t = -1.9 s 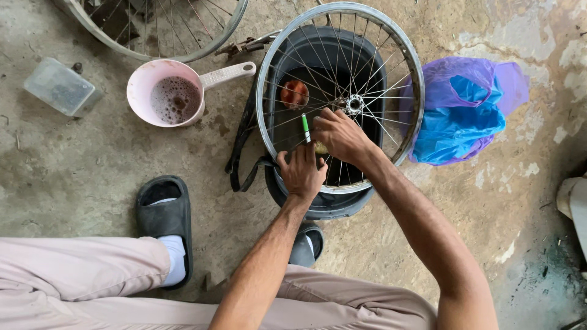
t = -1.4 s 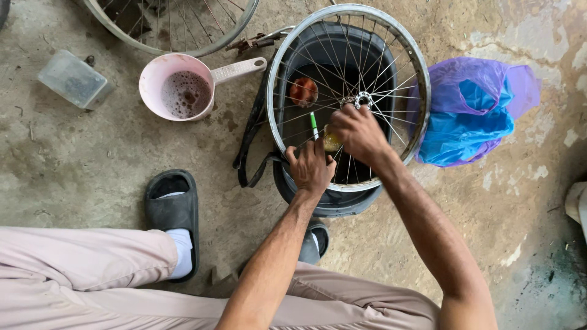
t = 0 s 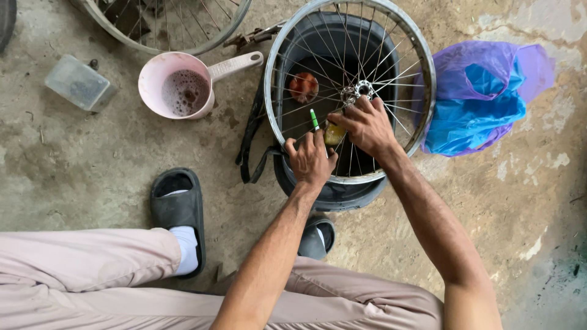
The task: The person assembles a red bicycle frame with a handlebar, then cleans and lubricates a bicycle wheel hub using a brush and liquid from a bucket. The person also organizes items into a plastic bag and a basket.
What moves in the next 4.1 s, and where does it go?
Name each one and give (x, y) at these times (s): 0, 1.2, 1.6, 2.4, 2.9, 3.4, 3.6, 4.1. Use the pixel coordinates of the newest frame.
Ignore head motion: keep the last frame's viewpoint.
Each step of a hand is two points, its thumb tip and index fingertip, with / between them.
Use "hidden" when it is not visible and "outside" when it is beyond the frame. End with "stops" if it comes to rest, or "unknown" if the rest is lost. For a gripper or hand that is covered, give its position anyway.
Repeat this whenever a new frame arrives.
small scouring pad: (334, 120) (330, 126) (340, 117) (358, 119) (332, 130) (328, 127) (344, 110) (330, 126)
right hand: (341, 128)/(331, 118) (337, 133)/(324, 127) (343, 128)/(332, 121) (353, 119)/(351, 113) (336, 137)/(328, 119) (336, 138)/(321, 126) (351, 126)/(339, 113) (338, 135)/(326, 121)

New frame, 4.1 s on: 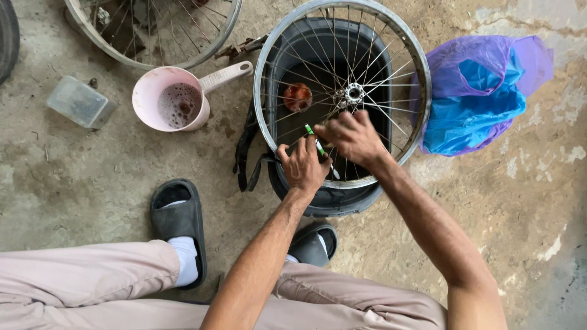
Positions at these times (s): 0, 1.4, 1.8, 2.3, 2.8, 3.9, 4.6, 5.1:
small scouring pad: (323, 129) (337, 122) (331, 116) (335, 114) (339, 112) (323, 136) (340, 115) (336, 118)
left hand: (328, 159)/(311, 134) (312, 142)/(308, 136) stops
right hand: (332, 138)/(319, 124) (333, 125)/(333, 122) (328, 111)/(333, 112) (330, 110)/(334, 114) (334, 107)/(338, 114) (319, 125)/(324, 131) (334, 108)/(337, 118) (331, 114)/(333, 122)

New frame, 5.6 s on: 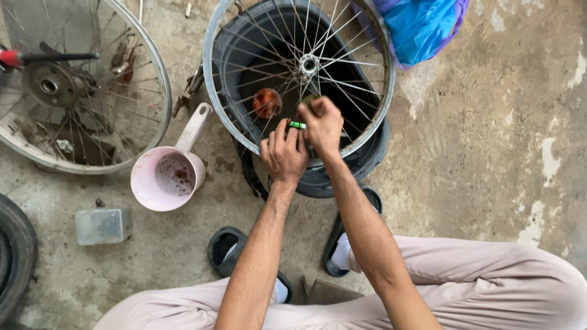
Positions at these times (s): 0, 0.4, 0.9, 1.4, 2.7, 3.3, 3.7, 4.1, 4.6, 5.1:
small scouring pad: (310, 104) (311, 102) (305, 101) (301, 117) (301, 104) (300, 116) (301, 119) (305, 122) (304, 114) (307, 102)
left hand: (300, 131)/(295, 127) (301, 132)/(295, 124) (304, 134)/(295, 126) (304, 135)/(294, 128) (303, 133)/(297, 130) (304, 133)/(297, 130) (302, 134)/(297, 130) (299, 135)/(295, 131) (302, 134)/(296, 130) (336, 145)/(297, 120)
right hand: (301, 105)/(307, 109) (308, 103)/(309, 99) (303, 104)/(305, 99) (299, 119)/(300, 108) (305, 105)/(300, 96) (302, 114)/(300, 104) (305, 117)/(301, 109) (304, 121)/(302, 115) (304, 114)/(303, 107) (305, 101)/(301, 101)

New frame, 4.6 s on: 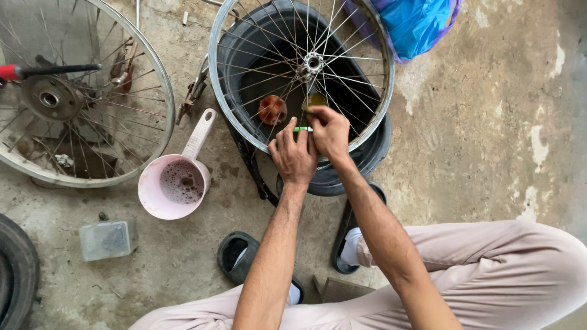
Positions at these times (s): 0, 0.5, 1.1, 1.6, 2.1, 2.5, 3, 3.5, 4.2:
small scouring pad: (311, 115) (313, 103) (316, 103) (317, 101) (306, 104) (310, 104) (312, 103) (313, 101) (316, 95)
left hand: (310, 134)/(303, 131) (343, 143)/(305, 121) (335, 134)/(307, 120) stops
right hand: (311, 115)/(309, 108) (311, 101)/(307, 102) (316, 100)/(313, 103) (314, 99)/(313, 99) (321, 122)/(307, 119) (324, 115)/(309, 113) (326, 109)/(312, 110) (323, 107)/(312, 105) (320, 98)/(315, 93)

